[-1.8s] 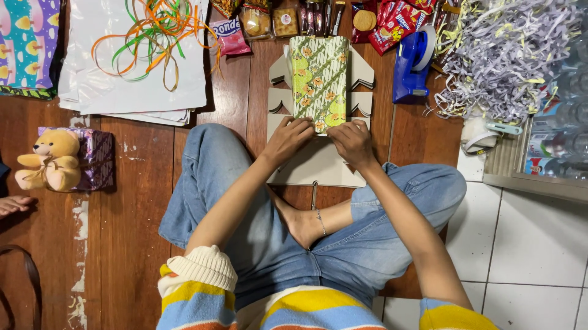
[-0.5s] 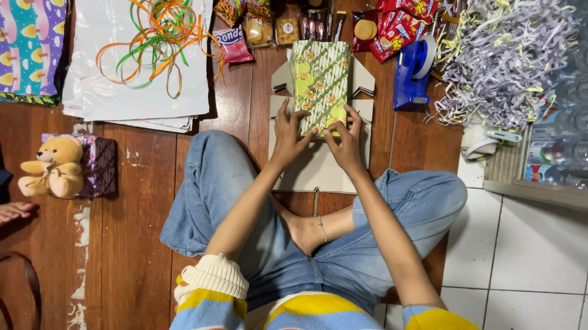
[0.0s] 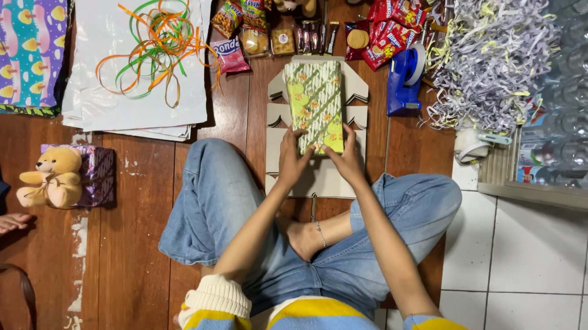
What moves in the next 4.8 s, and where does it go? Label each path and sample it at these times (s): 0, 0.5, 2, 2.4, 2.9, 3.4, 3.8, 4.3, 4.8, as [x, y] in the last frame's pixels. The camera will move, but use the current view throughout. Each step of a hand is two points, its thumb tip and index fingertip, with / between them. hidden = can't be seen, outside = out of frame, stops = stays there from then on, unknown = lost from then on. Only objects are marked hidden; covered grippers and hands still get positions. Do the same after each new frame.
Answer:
left hand: [316, 147]/[307, 133] [317, 159]/[308, 139] [320, 159]/[309, 133] [319, 157]/[309, 132] [318, 156]/[308, 132] [319, 156]/[309, 131] [319, 155]/[308, 132] [305, 146]/[296, 125] [295, 164]/[293, 138]
right hand: [322, 148]/[343, 123] [324, 154]/[345, 133] [324, 150]/[346, 131] [323, 150]/[346, 130] [324, 149]/[345, 130] [324, 150]/[344, 131] [326, 150]/[346, 131] [343, 148]/[346, 133] [344, 162]/[346, 141]

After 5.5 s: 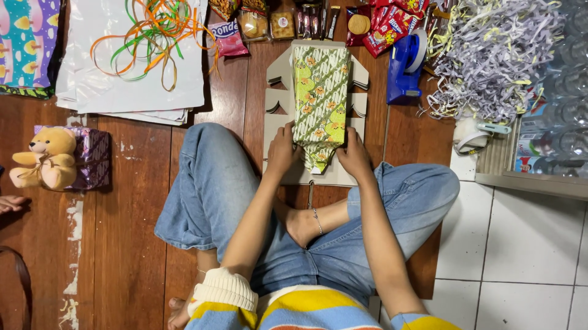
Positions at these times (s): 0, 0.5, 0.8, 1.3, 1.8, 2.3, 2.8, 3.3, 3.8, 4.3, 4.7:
left hand: [298, 147]/[294, 123] [302, 145]/[292, 124] [302, 144]/[293, 126] [302, 145]/[293, 123] [302, 145]/[291, 122] [311, 159]/[315, 144] [308, 159]/[314, 145] [306, 149]/[309, 149] stops
right hand: [339, 148]/[345, 130] [331, 146]/[344, 129] [330, 145]/[345, 131] [335, 155]/[333, 152] [324, 162]/[318, 147] [327, 155]/[321, 151] [327, 155]/[318, 149] [325, 152]/[319, 146] [325, 151]/[321, 148] [325, 151]/[317, 146] [325, 147]/[319, 142]

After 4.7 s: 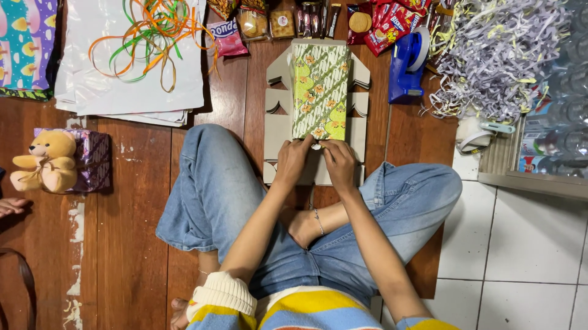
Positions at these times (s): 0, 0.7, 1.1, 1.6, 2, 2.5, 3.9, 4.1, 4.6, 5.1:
left hand: [306, 148]/[312, 144] [313, 145]/[313, 143] [314, 143]/[312, 143] [313, 143]/[312, 143] [313, 142]/[312, 143] [314, 143]/[314, 145] [317, 137]/[312, 115] stops
right hand: [327, 146]/[320, 142] [325, 144]/[321, 142] [324, 145]/[322, 143] [323, 144]/[323, 142] [323, 144]/[325, 137] [322, 143]/[324, 142] [325, 136]/[342, 115] [361, 118]/[361, 110] [417, 78]/[416, 80] [412, 100]/[412, 105]

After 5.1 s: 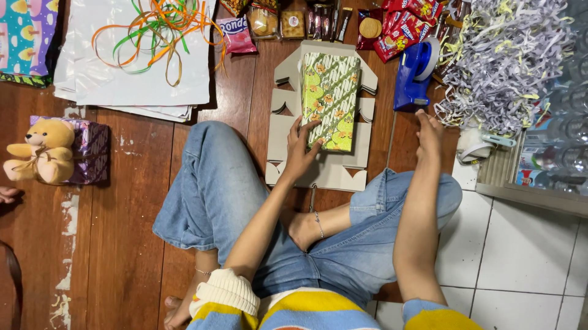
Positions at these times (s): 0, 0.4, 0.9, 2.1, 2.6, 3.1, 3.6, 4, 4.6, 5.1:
box wrapped in green patterned paper: [329, 103] [330, 102] [330, 102] [330, 102] [330, 103] [330, 104] [329, 99] [323, 135] [320, 138] [324, 121]
left hand: [322, 142]/[320, 121] [322, 141]/[319, 120] [323, 142]/[319, 121] [322, 142]/[320, 121] [323, 142]/[320, 121] [319, 137]/[307, 115] [310, 130]/[291, 113] [295, 127]/[279, 100] [267, 113]/[261, 94] [303, 132]/[298, 119]
right hand: [417, 110]/[417, 115] [414, 115]/[413, 116] [335, 138]/[332, 136] [326, 140]/[331, 131] [327, 140]/[329, 138] [339, 135]/[353, 115] [331, 154]/[338, 140] [363, 145]/[361, 125] [329, 138]/[336, 121] [352, 144]/[351, 135]

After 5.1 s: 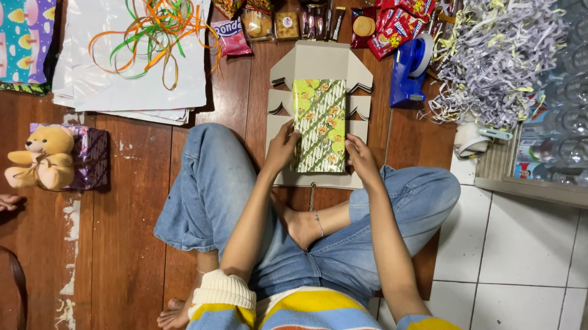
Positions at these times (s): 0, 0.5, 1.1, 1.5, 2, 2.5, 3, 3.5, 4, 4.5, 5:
left hand: [298, 131]/[293, 119] [292, 126]/[291, 111] [296, 128]/[294, 134] [298, 131]/[297, 143] [301, 136]/[302, 142] [303, 148]/[306, 162] [327, 166]/[323, 170] [322, 164]/[322, 173] [293, 131]/[290, 128] [295, 130]/[294, 141] [302, 135]/[300, 149]
right hand: [348, 142]/[347, 133] [342, 131]/[342, 132] [347, 129]/[343, 137] [345, 135]/[346, 138] [337, 139]/[338, 142] [340, 138]/[331, 146] [344, 134]/[336, 148] [340, 138]/[335, 154] [356, 131]/[346, 141] [341, 135]/[339, 140] [339, 136]/[336, 140]

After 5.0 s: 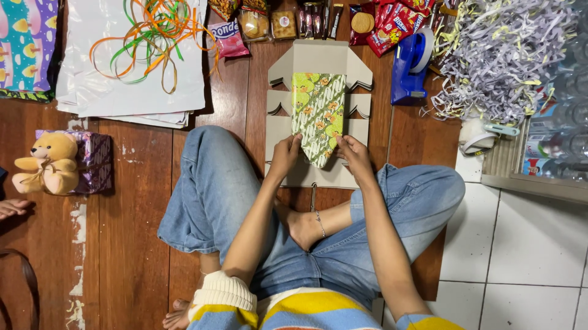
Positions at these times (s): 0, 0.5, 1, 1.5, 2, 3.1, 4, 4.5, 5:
left hand: [301, 136]/[300, 149] [303, 137]/[300, 152] [301, 137]/[299, 152] [303, 138]/[301, 152] [306, 136]/[305, 151] [312, 143]/[305, 155] stops
right hand: [338, 136]/[336, 140] [339, 134]/[331, 141] [332, 136]/[333, 159] [334, 137]/[343, 158] [336, 134]/[346, 157] [327, 142]/[328, 148] [332, 144]/[338, 156] stops

